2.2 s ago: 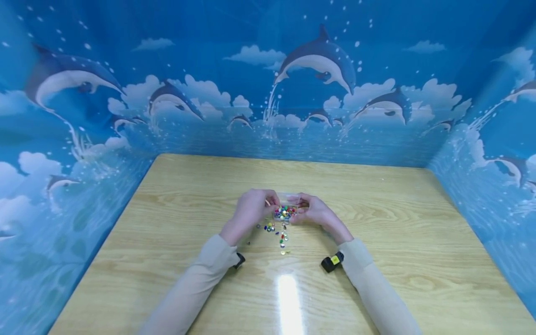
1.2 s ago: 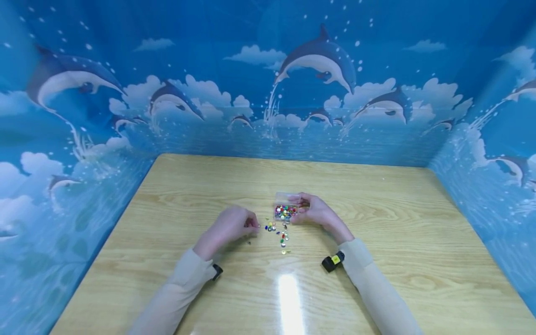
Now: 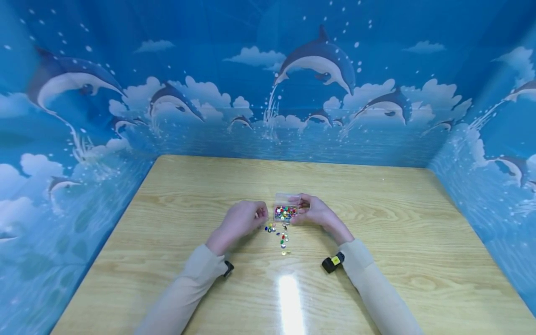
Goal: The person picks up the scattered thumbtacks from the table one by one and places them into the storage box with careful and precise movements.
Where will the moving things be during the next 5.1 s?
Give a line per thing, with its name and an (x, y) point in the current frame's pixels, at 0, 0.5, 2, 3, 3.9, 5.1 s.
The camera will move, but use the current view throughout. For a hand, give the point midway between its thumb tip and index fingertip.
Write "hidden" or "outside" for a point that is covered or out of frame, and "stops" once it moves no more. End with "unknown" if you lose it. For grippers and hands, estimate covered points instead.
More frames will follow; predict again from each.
left hand: (265, 220) (281, 212) (262, 220) (278, 207) (267, 216) (277, 216)

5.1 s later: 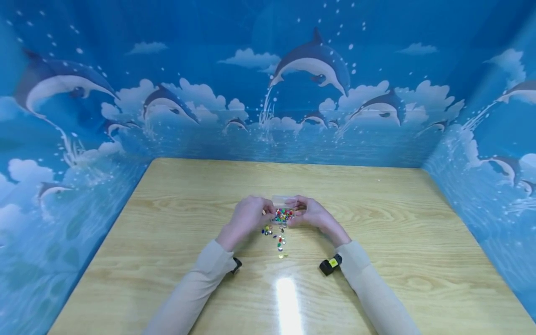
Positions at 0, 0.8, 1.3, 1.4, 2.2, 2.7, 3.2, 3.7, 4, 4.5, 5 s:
left hand: (274, 218) (269, 231) (268, 228) (270, 225) (274, 217) (264, 234) (263, 230) (273, 214) (278, 211) (268, 231) (268, 231)

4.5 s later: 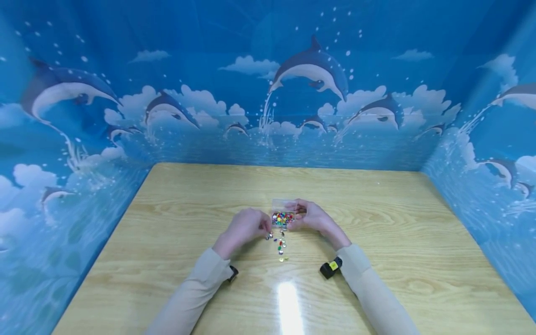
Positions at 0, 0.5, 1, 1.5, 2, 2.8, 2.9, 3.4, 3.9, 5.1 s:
left hand: (269, 234) (269, 234) (275, 217) (272, 225) (272, 237) (274, 214) (276, 214) (270, 228) (268, 242) (275, 221)

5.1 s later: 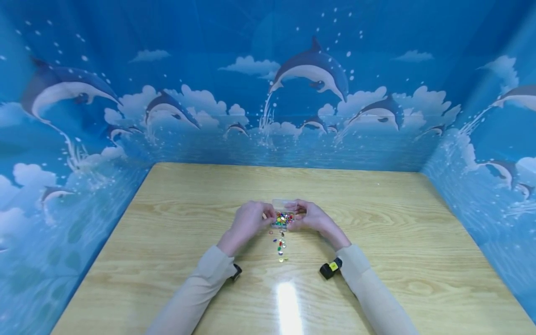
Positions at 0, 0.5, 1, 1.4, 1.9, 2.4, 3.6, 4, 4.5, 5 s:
left hand: (275, 222) (272, 232) (264, 224) (270, 214) (276, 223) (277, 241) (277, 215) (283, 245) (282, 264) (280, 259)

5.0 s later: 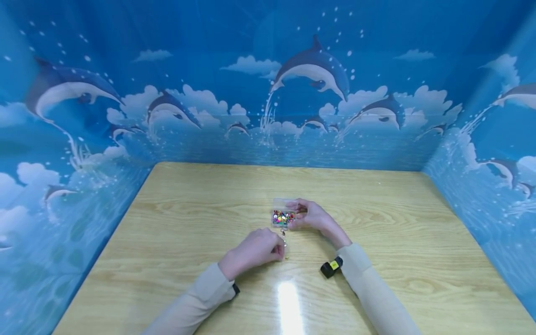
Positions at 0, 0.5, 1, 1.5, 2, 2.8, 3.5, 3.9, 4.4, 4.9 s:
left hand: (281, 257) (282, 219) (284, 211) (289, 236) (288, 260) (285, 234) (282, 212) (283, 240) (281, 254) (279, 225)

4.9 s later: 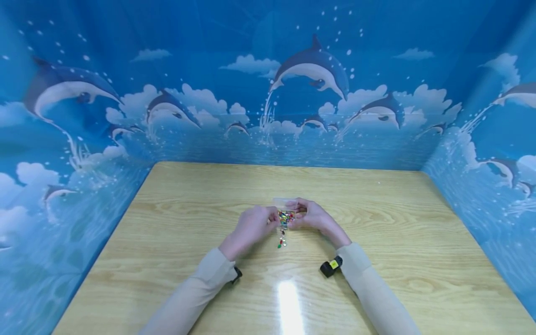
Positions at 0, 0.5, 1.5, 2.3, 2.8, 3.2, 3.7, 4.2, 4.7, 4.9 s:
left hand: (279, 224) (280, 213) (280, 247) (280, 210) (288, 237) (286, 244) (281, 221) (277, 212) (284, 237) (283, 243)

